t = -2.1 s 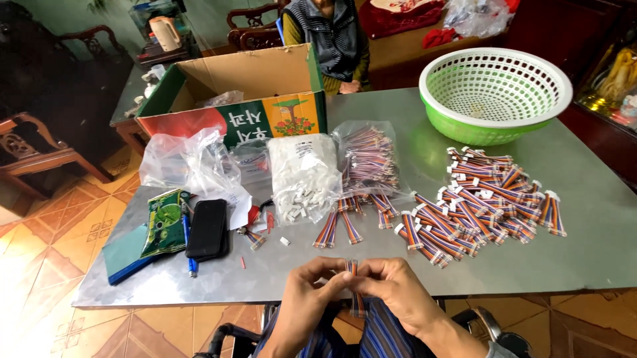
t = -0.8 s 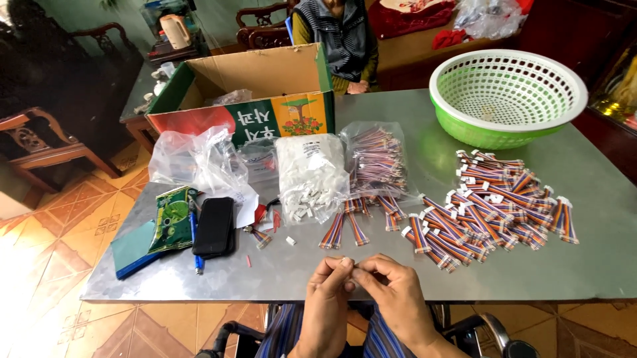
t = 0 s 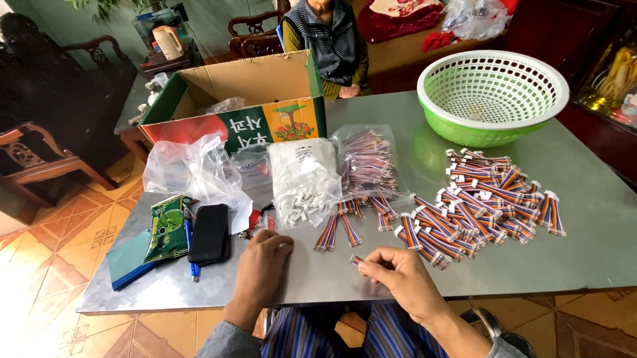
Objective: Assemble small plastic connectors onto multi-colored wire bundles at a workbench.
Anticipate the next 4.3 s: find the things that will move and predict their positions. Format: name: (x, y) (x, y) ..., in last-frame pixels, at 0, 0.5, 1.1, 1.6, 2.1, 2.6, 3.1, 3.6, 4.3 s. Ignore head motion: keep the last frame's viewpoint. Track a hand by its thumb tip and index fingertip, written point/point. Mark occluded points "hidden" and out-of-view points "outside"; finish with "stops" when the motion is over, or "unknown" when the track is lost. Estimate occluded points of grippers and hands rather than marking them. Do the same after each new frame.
left hand: (287, 246)/(292, 244) (296, 254)/(299, 248) (340, 260)/(347, 254) (342, 262)/(349, 255) (343, 263)/(350, 257) (343, 263)/(351, 257) (341, 266)/(346, 268) (350, 262)/(350, 272) (341, 261)/(340, 252)

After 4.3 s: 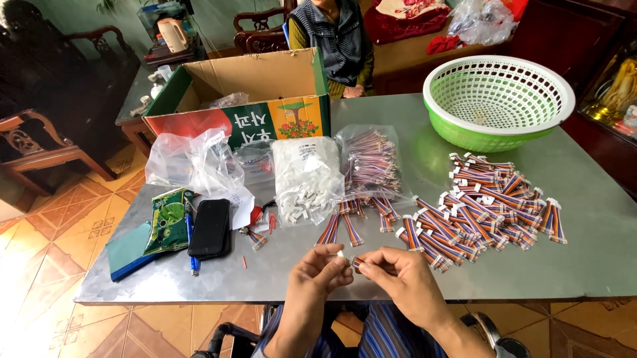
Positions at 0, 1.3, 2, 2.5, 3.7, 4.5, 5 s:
small white plastic connector: (342, 256) (353, 270) (355, 274) (354, 272) (355, 273) (350, 270) hidden
left hand: (343, 260)/(342, 250) (350, 267)/(357, 261) (351, 273)/(358, 265) (351, 271)/(358, 263) (349, 271)/(361, 263) (345, 264)/(349, 278) (346, 262)/(348, 277)
right hand: (360, 266)/(358, 275) (361, 273)/(365, 288) (360, 273)/(367, 285) (360, 279)/(368, 288) (357, 281)/(364, 289) (355, 274)/(360, 286) (356, 273)/(355, 281)

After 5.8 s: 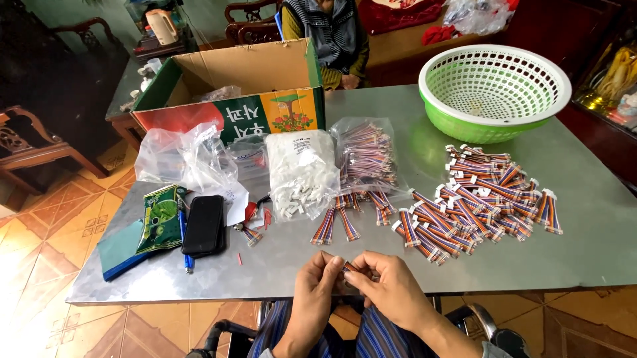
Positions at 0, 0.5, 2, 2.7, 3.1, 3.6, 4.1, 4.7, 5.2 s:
multi-colored wire bundle: (355, 270) (354, 266) (393, 244) (393, 241) hidden hidden hidden hidden hidden
multi-colored wire bundle: (348, 225) (348, 225) hidden (344, 222) (359, 235) (363, 258) (358, 284) (361, 291) (365, 255)
left hand: (339, 257)/(339, 275) (340, 255)/(344, 271) (365, 248)/(365, 239) (323, 241)/(334, 243) (357, 256)/(340, 246) (358, 281)/(337, 262) (344, 278)/(346, 267) (354, 273)/(347, 281) (329, 235)/(323, 249)
right hand: (347, 274)/(355, 284) (345, 271)/(349, 281) (383, 243)/(388, 259) (384, 242)/(389, 253) (374, 244)/(378, 229) (352, 269)/(360, 278) (349, 273)/(358, 282) (346, 283)/(368, 292) (357, 257)/(357, 263)

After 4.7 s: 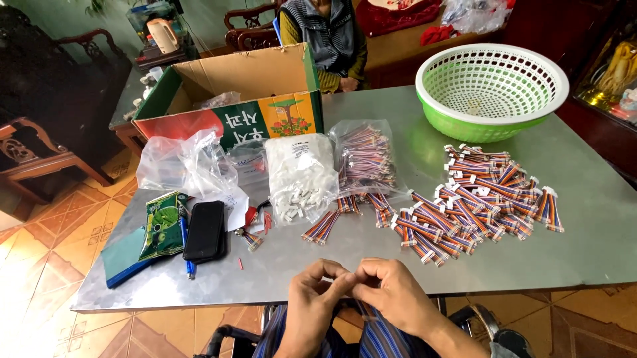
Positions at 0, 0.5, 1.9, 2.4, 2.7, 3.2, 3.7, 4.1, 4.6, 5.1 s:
multi-colored wire bundle: (360, 293) (365, 257) (366, 266) (368, 270) (369, 270) (369, 273) (366, 269) (365, 269) (362, 265) (358, 264)
small white plastic connector: hidden hidden (338, 261) (345, 263) (347, 266) (353, 270) (349, 266) (348, 265) (346, 260) (345, 260)
left hand: (353, 275)/(347, 283) (329, 238)/(322, 252) (334, 261)/(340, 253) (341, 262)/(347, 255) (343, 263)/(350, 259) (347, 273)/(351, 261) (345, 268)/(350, 260) (344, 268)/(351, 259) (343, 261)/(348, 255) (341, 253)/(343, 265)
right hand: (346, 286)/(368, 294) (357, 259)/(356, 265) (358, 266)/(353, 271) (358, 268)/(358, 279) (359, 270)/(363, 281) (359, 272)/(367, 285) (354, 268)/(357, 281) (354, 270)/(355, 282) (351, 267)/(352, 277) (347, 261)/(350, 273)

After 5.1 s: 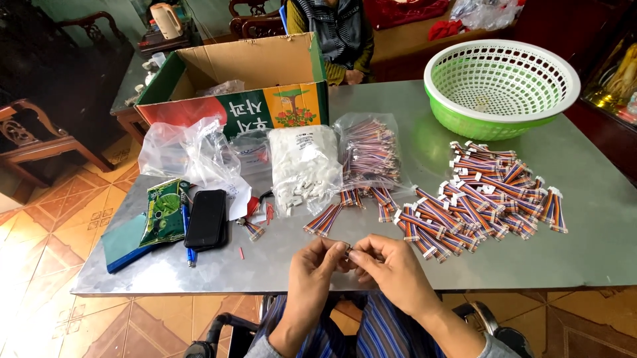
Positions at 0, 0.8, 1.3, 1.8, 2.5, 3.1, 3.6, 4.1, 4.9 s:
multi-colored wire bundle: (360, 257) (365, 249) (363, 249) (363, 245) (371, 243) hidden hidden hidden hidden
small white plastic connector: (347, 252) hidden hidden hidden (359, 232) hidden hidden hidden hidden
multi-colored wire bundle: (318, 219) (318, 219) (318, 219) (318, 219) (322, 217) (366, 239) (358, 233) (363, 245) (358, 267)
left hand: (343, 244)/(345, 257) (349, 239)/(351, 253) (347, 238)/(349, 256) (348, 233)/(348, 246) (311, 222)/(314, 220) (361, 261)/(352, 257) (356, 256)/(358, 261) (360, 267)/(359, 274) (355, 252)/(352, 257)
right hand: (350, 252)/(352, 265) (352, 249)/(350, 259) (351, 248)/(355, 262) (355, 245)/(359, 258) (368, 243)/(364, 251) (359, 242)/(368, 253) (351, 254)/(349, 253) (353, 250)/(361, 262) (349, 259)/(358, 272)

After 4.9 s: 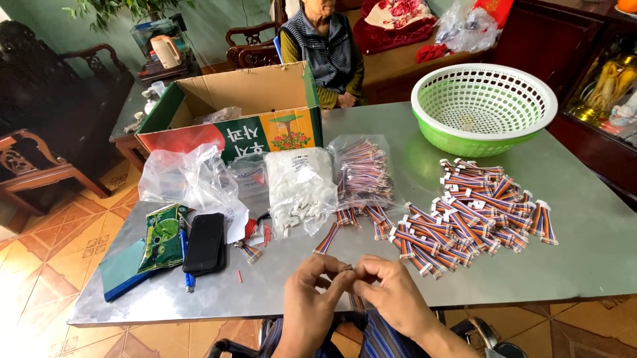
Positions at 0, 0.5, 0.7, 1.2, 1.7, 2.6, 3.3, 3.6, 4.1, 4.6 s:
multi-colored wire bundle: (354, 288) (355, 272) (358, 269) (357, 268) (358, 268) (360, 267) (361, 272) stops
left hand: (352, 273)/(348, 278) (344, 262)/(342, 270) (348, 262)/(348, 272) (285, 231)/(284, 233) (310, 248)/(313, 248) (335, 260)/(343, 253) (339, 261)/(346, 254) (340, 263)/(347, 256) (341, 273)/(349, 262) (342, 273)/(349, 263)
right hand: (346, 280)/(355, 293) (345, 274)/(344, 279) (349, 269)/(350, 283) (351, 268)/(353, 279) (352, 269)/(353, 278) (355, 269)/(355, 278) (357, 272)/(356, 279) (356, 272)/(358, 279) (357, 275)/(367, 289) (352, 273)/(357, 286)

